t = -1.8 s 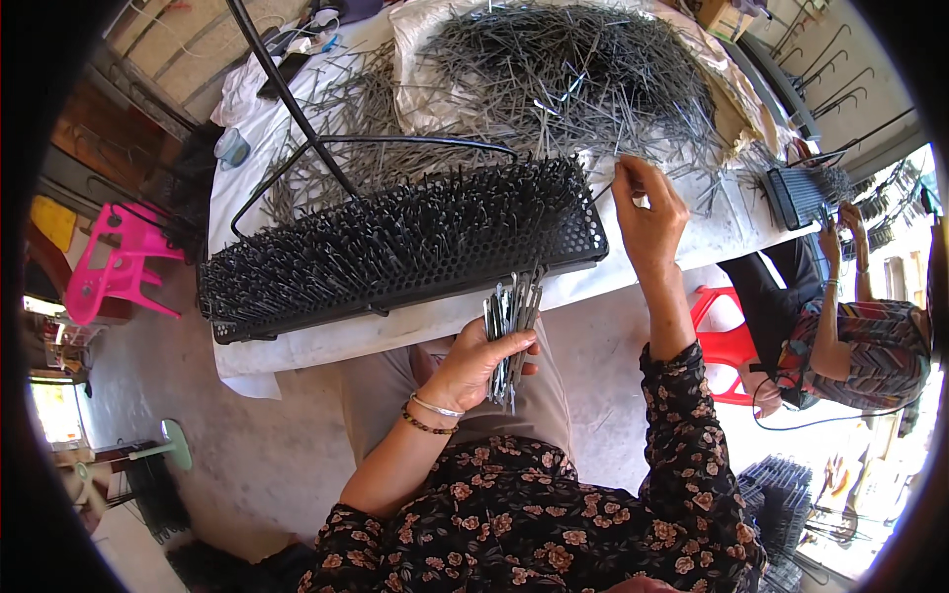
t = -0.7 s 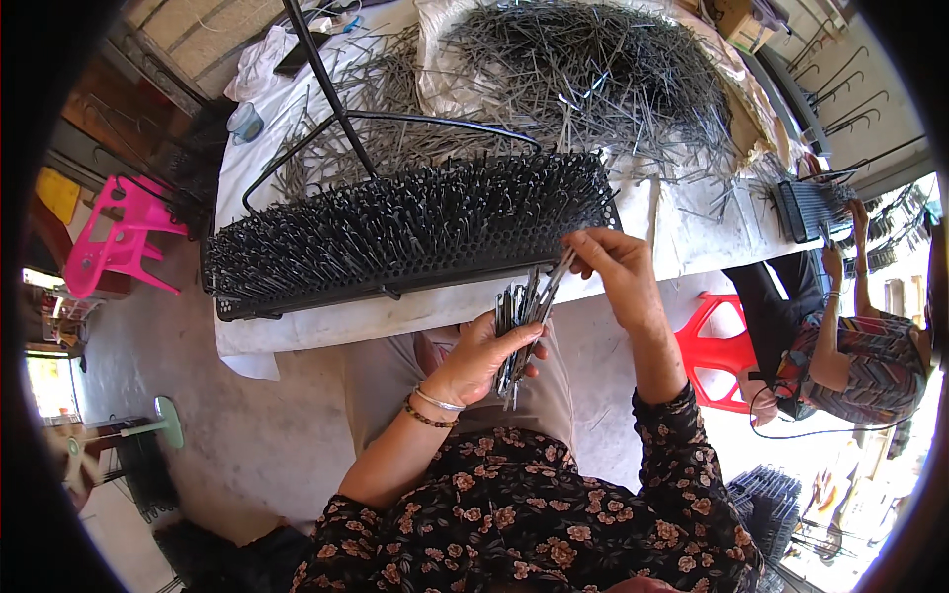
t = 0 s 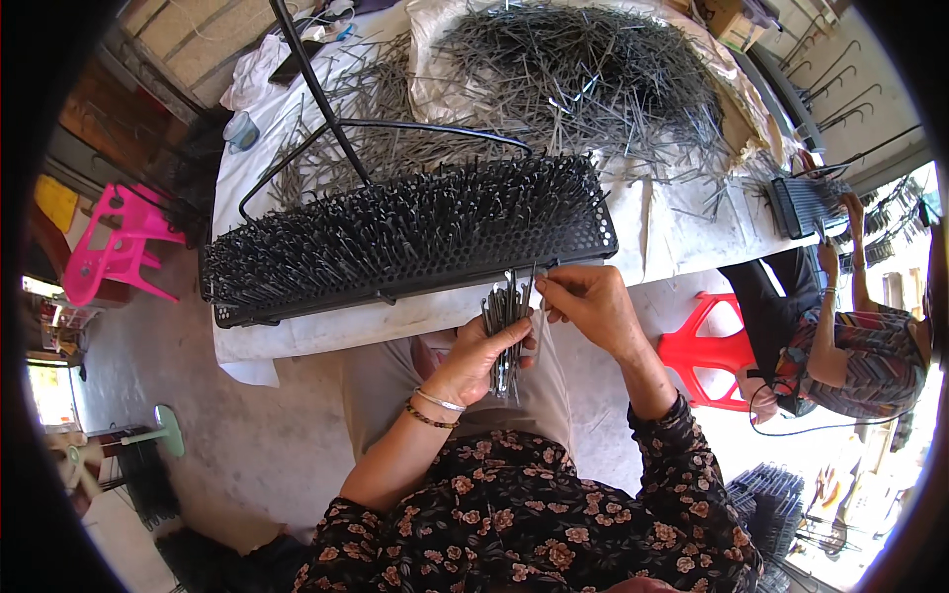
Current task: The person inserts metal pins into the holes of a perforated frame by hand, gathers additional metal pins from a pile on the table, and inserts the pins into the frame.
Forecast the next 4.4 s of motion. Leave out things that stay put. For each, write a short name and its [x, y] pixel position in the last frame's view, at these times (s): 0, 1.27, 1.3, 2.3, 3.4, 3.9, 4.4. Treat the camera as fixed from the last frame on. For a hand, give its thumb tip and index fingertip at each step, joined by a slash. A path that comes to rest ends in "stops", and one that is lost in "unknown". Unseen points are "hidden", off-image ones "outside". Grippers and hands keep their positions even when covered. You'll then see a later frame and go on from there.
bundle of metal pins: [506, 335] [299, 331] [300, 329] [437, 322] [461, 299] [512, 316] [509, 315]
left hand: [525, 323]/[531, 317] [315, 317]/[316, 314] [316, 316]/[320, 314] [451, 310]/[465, 312] [465, 266]/[478, 265] [533, 312]/[544, 305] [530, 316]/[540, 309]
right hand: [544, 286]/[540, 288] [607, 188]/[606, 176] [607, 189]/[606, 177] [598, 192]/[594, 179] [512, 394]/[503, 378] [632, 183]/[646, 159] [601, 180]/[608, 160]

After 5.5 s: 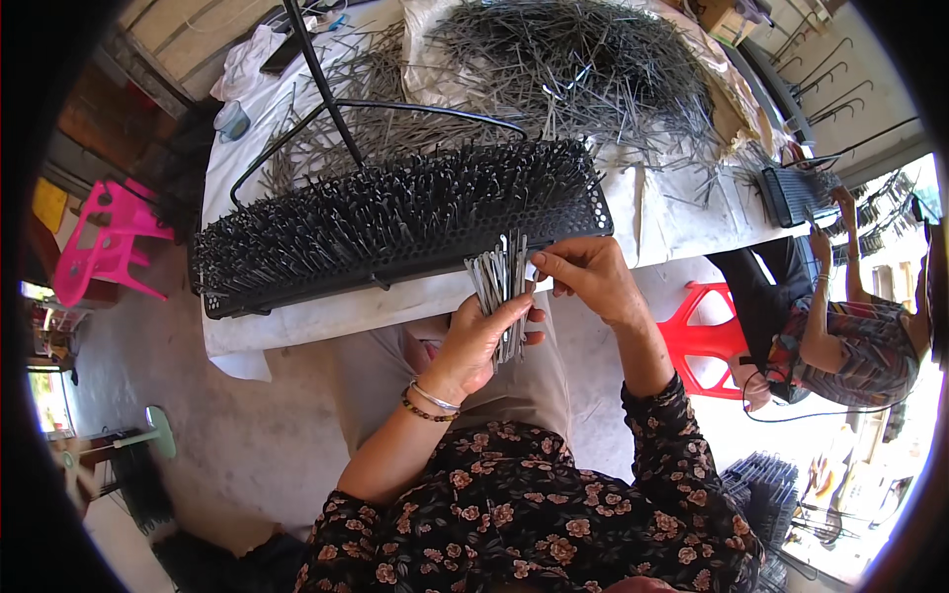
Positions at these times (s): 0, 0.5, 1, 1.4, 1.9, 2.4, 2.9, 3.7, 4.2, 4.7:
bundle of metal pins: [504, 296] [512, 293] [508, 299] [511, 297] [509, 297] [501, 309] [477, 321] stops
left hand: [525, 299]/[532, 289] [532, 294]/[539, 288] [525, 299]/[535, 293] [529, 299]/[540, 290] [529, 295]/[537, 291] [523, 303]/[529, 303] [500, 317]/[506, 319] [500, 319]/[502, 319] [501, 317]/[514, 303] [503, 318]/[500, 311]
right hand: [539, 257]/[537, 265] [635, 159]/[638, 150] [611, 171]/[614, 161] [595, 195]/[598, 186] [588, 209]/[582, 223] [580, 210]/[573, 224] [533, 176]/[531, 170] [497, 196]/[506, 188] [533, 176]/[536, 158] [518, 181]/[520, 168]

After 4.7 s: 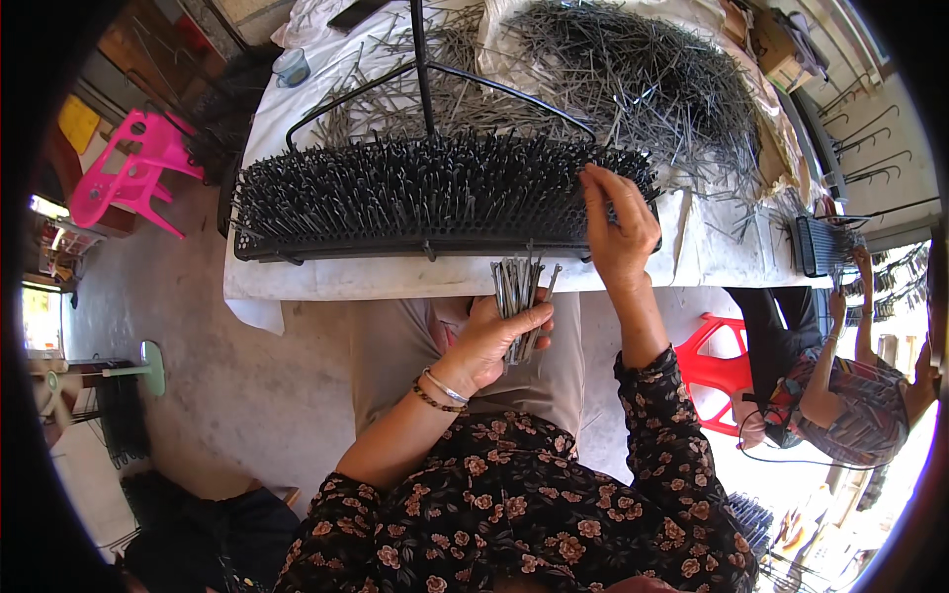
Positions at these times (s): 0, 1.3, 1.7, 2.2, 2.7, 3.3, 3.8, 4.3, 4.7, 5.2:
left hand: [548, 309]/[545, 301] [539, 296]/[544, 292] [543, 300]/[546, 298] [543, 300]/[547, 302] [540, 300]/[545, 298] [531, 297]/[537, 295] [532, 299]/[538, 295] [533, 299]/[540, 295] [532, 300]/[540, 296] [541, 308]/[550, 298]
right hand: [590, 179]/[595, 168] [603, 208]/[594, 211] [601, 179]/[603, 165] [612, 175]/[608, 163] [619, 177]/[615, 166] [607, 202]/[604, 194] [599, 171]/[602, 163] [571, 180]/[581, 173] [584, 188]/[591, 177] [631, 186]/[628, 170]

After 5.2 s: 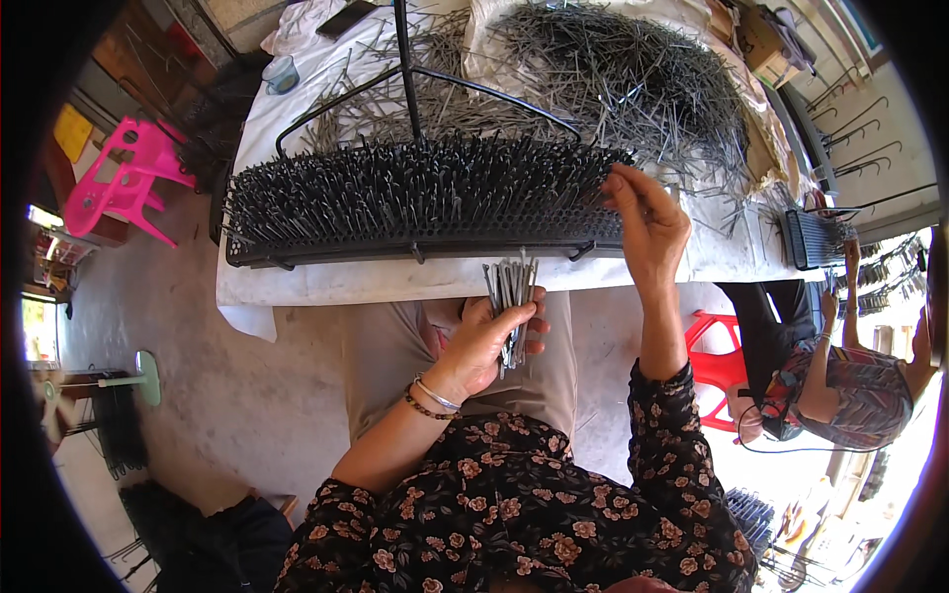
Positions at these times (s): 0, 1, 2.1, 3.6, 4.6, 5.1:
bundle of metal pins: [512, 311] [514, 313] [521, 315] [522, 319] [525, 316] [532, 322]
left hand: [531, 307]/[540, 297] [535, 314]/[543, 300] [545, 320]/[551, 307] [544, 318]/[557, 308] stops
right hand: [616, 182]/[614, 167] [571, 187]/[575, 171] [617, 174]/[621, 161] [625, 178]/[628, 168] [559, 246]/[550, 249] [650, 182]/[644, 174]

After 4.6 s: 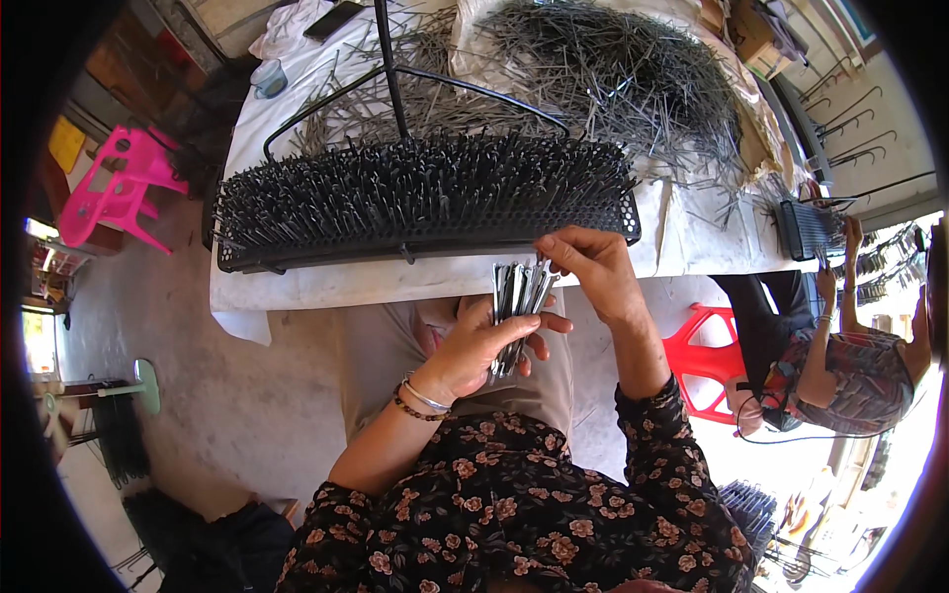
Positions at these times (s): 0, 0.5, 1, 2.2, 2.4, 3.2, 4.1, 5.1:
right hand: [547, 242]/[539, 246] [639, 175]/[633, 167] [614, 177]/[614, 169] [584, 204]/[591, 200] [552, 258]/[550, 266] [630, 185]/[629, 180] [551, 259]/[544, 265] [625, 178]/[628, 168]

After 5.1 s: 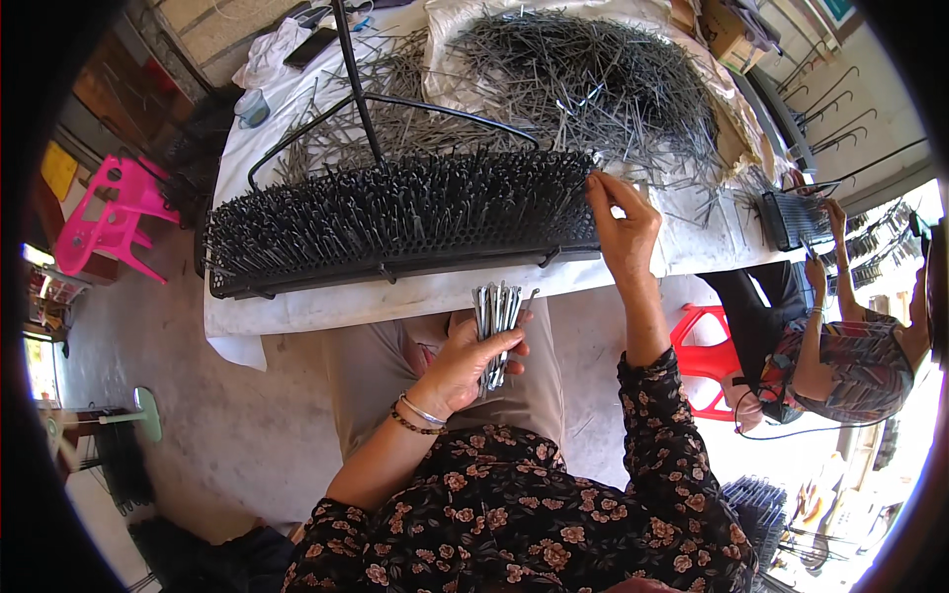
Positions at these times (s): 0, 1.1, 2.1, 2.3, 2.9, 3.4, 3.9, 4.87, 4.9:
bundle of metal pins: [494, 335] [497, 326] [518, 291] [520, 294] stops
left hand: [518, 335]/[526, 321] [520, 323]/[530, 307] [533, 281]/[543, 284] [535, 282]/[545, 285] [545, 291]/[555, 283] [549, 286]/[561, 284] [546, 289]/[554, 289] stops
right hand: [595, 184]/[598, 174] [531, 279]/[522, 272] [599, 180]/[605, 172] [590, 185]/[595, 177] [553, 262]/[552, 264] [635, 182]/[642, 164] [608, 184]/[613, 170] [604, 192]/[609, 183] [608, 191]/[613, 182]

